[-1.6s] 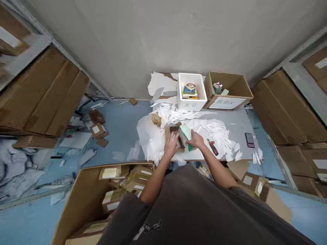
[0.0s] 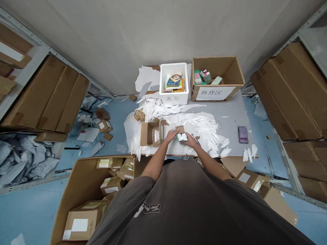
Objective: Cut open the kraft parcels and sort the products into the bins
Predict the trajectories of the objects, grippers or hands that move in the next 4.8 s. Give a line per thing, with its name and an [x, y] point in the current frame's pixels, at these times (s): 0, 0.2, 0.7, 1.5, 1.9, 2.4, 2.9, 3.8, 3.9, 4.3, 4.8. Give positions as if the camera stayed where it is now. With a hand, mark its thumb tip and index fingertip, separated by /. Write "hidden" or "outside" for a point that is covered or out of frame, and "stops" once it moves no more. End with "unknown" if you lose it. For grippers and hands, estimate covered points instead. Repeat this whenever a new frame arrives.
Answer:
green and white product box: [181, 135] [182, 136] [182, 136] [182, 138] [182, 138] [182, 139] [182, 139] [184, 150] stops
pale cream bottle: hidden hidden hidden [182, 138] [182, 138] [182, 138] [182, 135] [189, 122] [190, 121] [195, 124] [192, 122]
left hand: [179, 129]/[179, 131] [178, 128]/[173, 126] [178, 131]/[180, 129] [182, 144]/[183, 132] [182, 144]/[181, 133] [183, 144]/[183, 133] [184, 144]/[182, 134] [193, 138]/[183, 116] [192, 137]/[183, 116] [194, 142]/[187, 118] [195, 141]/[184, 116]
right hand: [182, 143]/[182, 134] [181, 142]/[182, 134] [181, 142]/[183, 134] [181, 139]/[180, 134] [187, 136]/[184, 133] [183, 144]/[181, 136] [184, 138]/[183, 131] [189, 134]/[190, 114] [188, 131]/[193, 111] [189, 135]/[191, 117] [190, 135]/[198, 111]

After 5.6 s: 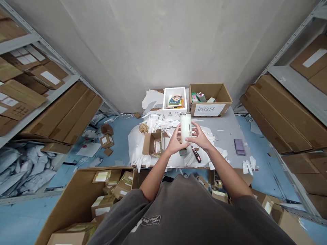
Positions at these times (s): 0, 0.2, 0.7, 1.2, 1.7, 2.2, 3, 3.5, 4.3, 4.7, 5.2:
green and white product box: [183, 152] [183, 152] [183, 152] [183, 152] [183, 152] [183, 151] [182, 145] [182, 148] [182, 148] [182, 150] [183, 147]
pale cream bottle: [186, 128] [185, 129] [184, 130] [186, 131] [183, 139] [181, 139] [181, 147] [181, 148] hidden hidden hidden
left hand: [191, 144]/[179, 123] [190, 145]/[178, 123] [188, 145]/[177, 123] [189, 147]/[178, 124] [185, 132]/[181, 123] [182, 134]/[182, 128] [186, 149]/[183, 143] [181, 146]/[181, 143] [181, 152]/[181, 149] [180, 154]/[177, 143] [181, 149]/[178, 141]
right hand: [186, 139]/[190, 121] [185, 141]/[188, 124] [184, 140]/[187, 125] [183, 140]/[188, 126] [180, 144]/[184, 132] [186, 149]/[188, 142] [186, 148]/[189, 150] unknown

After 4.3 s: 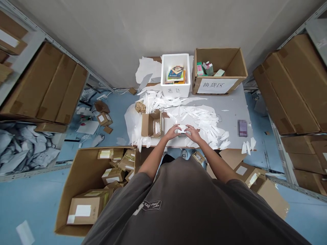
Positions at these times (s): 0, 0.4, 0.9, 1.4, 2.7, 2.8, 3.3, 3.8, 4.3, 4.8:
open kraft shipping box: [152, 125] [152, 125] [152, 125] [152, 125] [153, 126] [155, 124] [168, 123] [265, 159] [286, 220] hidden
green and white product box: [182, 130] [182, 131] [183, 128] [198, 92] [227, 72] stops
left hand: [181, 134]/[181, 131] [180, 136]/[176, 125] [181, 131]/[178, 122] [194, 95]/[189, 88] [151, 131]/[151, 124] [151, 139]/[151, 134] [157, 137]/[160, 136] [235, 165]/[238, 166] [276, 213]/[298, 217] [195, 157]/[196, 147]
right hand: [186, 133]/[184, 132] [186, 136]/[187, 127] [181, 129]/[182, 123] [196, 94]/[201, 93] [149, 125]/[149, 118] [150, 135]/[151, 128] [167, 139]/[170, 139] [250, 177]/[251, 179] [274, 227]/[288, 229] [231, 156]/[238, 145]

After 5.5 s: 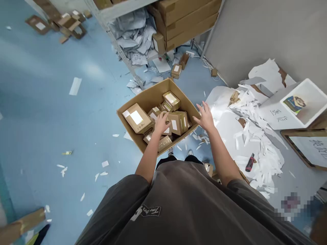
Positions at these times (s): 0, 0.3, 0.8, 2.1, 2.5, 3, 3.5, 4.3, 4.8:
kraft parcel with yellowish tape: [178, 122] [178, 120] [178, 120] [179, 124] [180, 121] [216, 120] [233, 139] [234, 134] [239, 138]
left hand: [171, 123]/[168, 112] [178, 121]/[175, 112] [180, 121]/[180, 117] [174, 128]/[170, 120] [172, 128]/[165, 112] [213, 132]/[225, 116] [229, 151]/[240, 148] [238, 149]/[240, 138] [253, 136]/[255, 128]
right hand: [193, 117]/[196, 103] [187, 111]/[188, 99] [183, 115]/[181, 105] [174, 125]/[172, 115] [173, 125]/[172, 111] [219, 134]/[234, 119] [234, 159]/[245, 152] [243, 151]/[247, 145] [261, 140]/[266, 136]

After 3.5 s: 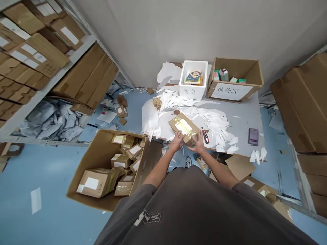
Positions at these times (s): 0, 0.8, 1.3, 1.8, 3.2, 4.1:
kraft parcel with yellowish tape: [184, 129] [182, 125] [183, 125] [183, 120] [182, 114] [183, 122]
left hand: [182, 144]/[185, 135] [183, 138]/[179, 129] [181, 122]/[180, 115] [178, 123]/[175, 113] [178, 118]/[174, 106] [179, 122]/[176, 114]
right hand: [188, 147]/[190, 136] [188, 136]/[188, 129] [187, 120]/[191, 113] [188, 126]/[194, 117] [185, 121]/[190, 112] [188, 124]/[193, 118]

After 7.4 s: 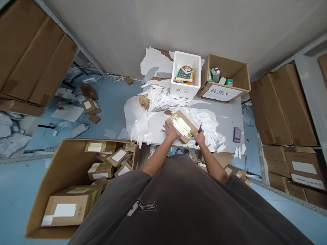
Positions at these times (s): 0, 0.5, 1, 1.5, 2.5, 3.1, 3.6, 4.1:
kraft parcel with yellowish tape: [182, 127] [177, 127] [179, 129] [179, 127] [179, 129] [180, 131] [176, 127] [174, 127]
red and black utility knife: [199, 133] [196, 125] [200, 136] [204, 143] [197, 131] [202, 135] [184, 115] hidden
left hand: [182, 136]/[170, 122] [183, 140]/[185, 129] [184, 142]/[186, 131] [185, 143]/[187, 130] [183, 128]/[183, 120] [183, 130]/[183, 121] [175, 135]/[170, 128] [171, 138]/[177, 135]
right hand: [192, 132]/[199, 131] [188, 128]/[195, 125] [193, 135]/[197, 137] [194, 138]/[199, 141] [194, 134]/[196, 131] [198, 133]/[200, 133] [180, 115]/[184, 114] unknown

